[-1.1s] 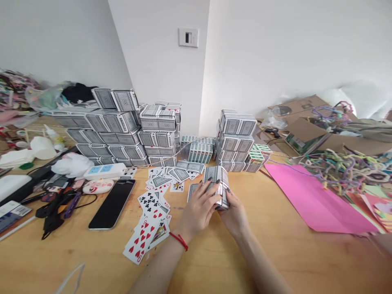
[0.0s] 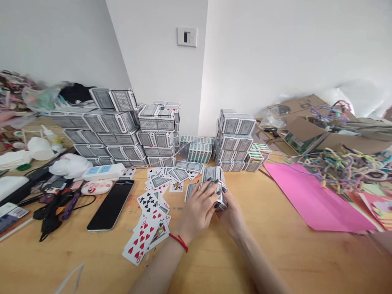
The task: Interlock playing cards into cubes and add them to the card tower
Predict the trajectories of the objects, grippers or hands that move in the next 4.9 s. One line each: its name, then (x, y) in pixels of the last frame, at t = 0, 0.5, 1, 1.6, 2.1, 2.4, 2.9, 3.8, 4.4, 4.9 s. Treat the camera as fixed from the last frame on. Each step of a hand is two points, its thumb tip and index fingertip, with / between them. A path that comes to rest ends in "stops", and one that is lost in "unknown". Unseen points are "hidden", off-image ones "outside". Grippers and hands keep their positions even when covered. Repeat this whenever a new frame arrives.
left hand: (212, 206)/(221, 199) (214, 206)/(222, 199) (212, 205)/(218, 188) (217, 208)/(220, 189) (208, 204)/(208, 180) (190, 187)/(187, 178) (195, 185)/(191, 175) (203, 196)/(191, 171) (208, 200)/(208, 187) (213, 201)/(199, 177)
right hand: (223, 191)/(219, 184) (222, 193)/(219, 186) (219, 194)/(218, 185) (219, 193)/(219, 182) (219, 192)/(218, 185) (221, 192)/(220, 188) (212, 198)/(215, 181) (210, 202)/(217, 181) stops

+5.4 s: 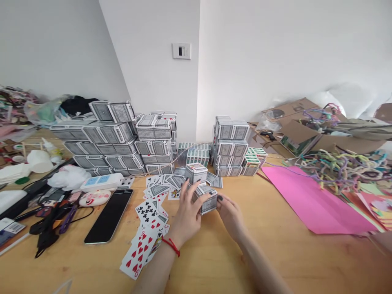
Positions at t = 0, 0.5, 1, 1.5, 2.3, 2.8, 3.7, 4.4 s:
L-shaped block of interlocked playing-card cubes: (202, 188) (212, 191) (214, 192) (214, 193) (216, 196) (216, 198) (212, 197) (216, 199)
left hand: (195, 211)/(212, 196) (203, 203)/(195, 185) (204, 201)/(203, 188) (196, 198)/(198, 185) (200, 201)/(202, 194) (204, 213)/(207, 189) (201, 201)/(203, 188) (195, 200)/(197, 210)
right hand: (219, 200)/(212, 195) (214, 202)/(211, 196) (212, 206)/(210, 195) (213, 204)/(213, 190) (214, 201)/(213, 193) (215, 200)/(215, 193) (216, 199)/(212, 195) (207, 214)/(201, 212)

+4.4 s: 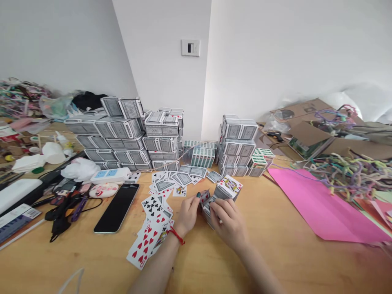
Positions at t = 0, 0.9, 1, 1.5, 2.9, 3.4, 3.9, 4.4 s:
left hand: (199, 197)/(201, 208) (199, 196)/(202, 205) (200, 197)/(203, 205) (201, 198)/(209, 201) (203, 200)/(202, 212) stops
right hand: (212, 212)/(206, 210) (209, 205)/(203, 202) (210, 205)/(203, 203) (210, 207)/(205, 205) (210, 210)/(205, 205) (209, 209)/(205, 207) (209, 210)/(205, 206) (208, 210)/(206, 210)

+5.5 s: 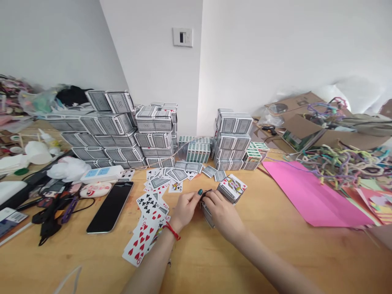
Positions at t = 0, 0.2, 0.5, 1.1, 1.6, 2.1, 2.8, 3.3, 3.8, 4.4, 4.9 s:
L-shaped block of interlocked playing-card cubes: (225, 194) (225, 194) (225, 195) (223, 197) (221, 196) (209, 186) (211, 187) (209, 197) (207, 198) (208, 198) (210, 193)
left hand: (201, 194)/(203, 204) (202, 195)/(203, 205) (197, 199)/(207, 197) (203, 206)/(213, 195) (202, 204)/(210, 193) (192, 195)/(198, 189) (197, 202)/(201, 201) (198, 213)/(197, 197) (195, 200)/(194, 199) (196, 199)/(195, 199) (198, 195)/(198, 191)
right hand: (206, 205)/(202, 203) (207, 204)/(202, 202) (208, 205)/(203, 201) (216, 215)/(212, 212) (220, 218)/(241, 193) (209, 206)/(223, 182) (212, 209)/(223, 183) (222, 217)/(218, 186) (222, 218)/(212, 190) (224, 215)/(212, 189) (222, 206)/(214, 188)

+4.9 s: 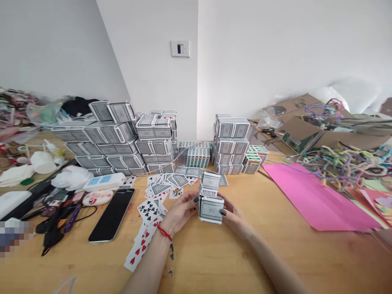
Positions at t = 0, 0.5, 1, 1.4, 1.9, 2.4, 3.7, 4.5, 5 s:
L-shaped block of interlocked playing-card cubes: (210, 198) (212, 189) (209, 187) (211, 188) (214, 188) (216, 191) (213, 194) (215, 193) (216, 190)
left hand: (198, 200)/(199, 197) (209, 206)/(204, 186) (208, 210)/(201, 189) (209, 211)/(202, 189) (207, 213)/(204, 192) (206, 214)/(205, 193) unknown
right hand: (223, 212)/(215, 193) (216, 207)/(223, 187) (222, 203)/(221, 194) (214, 202)/(203, 195) (208, 198)/(196, 191) (203, 199)/(199, 195) (202, 194)/(202, 196) (203, 193)/(202, 194) (204, 200)/(200, 197)

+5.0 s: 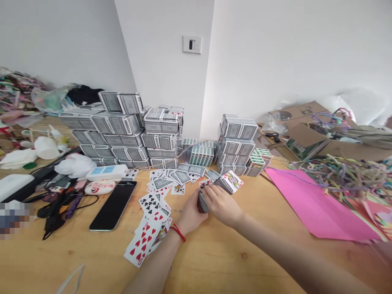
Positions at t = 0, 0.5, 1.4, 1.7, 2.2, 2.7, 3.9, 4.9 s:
L-shaped block of interlocked playing-card cubes: (219, 189) (219, 190) (222, 187) (222, 187) (222, 189) (220, 192) (214, 185) (206, 183)
right hand: (206, 198)/(202, 195) (206, 195)/(205, 195) (207, 195)/(209, 197) (205, 193)/(208, 195) (206, 192)/(206, 195) (217, 178)/(212, 179) (209, 201)/(214, 187) (209, 190)/(208, 180)

